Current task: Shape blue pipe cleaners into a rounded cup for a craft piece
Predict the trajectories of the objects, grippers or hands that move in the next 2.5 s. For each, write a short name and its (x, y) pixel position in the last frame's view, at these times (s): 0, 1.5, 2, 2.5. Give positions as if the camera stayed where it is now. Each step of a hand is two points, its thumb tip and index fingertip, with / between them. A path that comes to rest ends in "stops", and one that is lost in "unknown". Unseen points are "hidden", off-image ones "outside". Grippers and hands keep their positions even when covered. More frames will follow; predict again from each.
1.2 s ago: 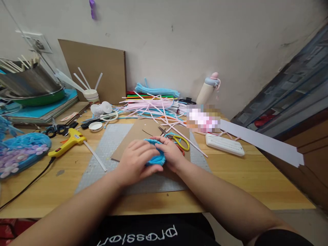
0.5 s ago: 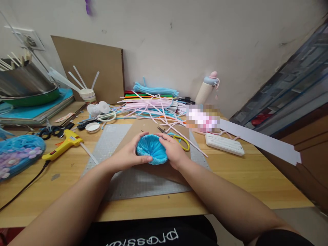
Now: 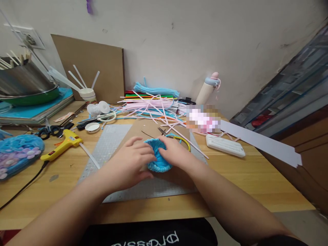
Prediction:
blue pipe cleaner cup: (158, 155) (155, 155) (153, 154) (152, 153)
right hand: (160, 149)/(154, 144) (164, 163)/(160, 171) unknown

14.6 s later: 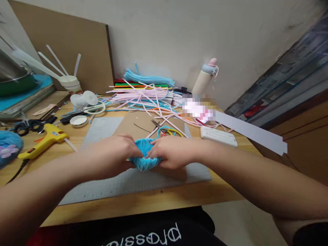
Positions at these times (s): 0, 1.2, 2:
blue pipe cleaner cup: (145, 154) (153, 139) (151, 154)
left hand: (137, 165)/(139, 170) (134, 135)/(134, 125) (144, 143)/(147, 142)
right hand: (159, 164)/(156, 168) (155, 154)/(152, 157) (146, 164)/(147, 166)

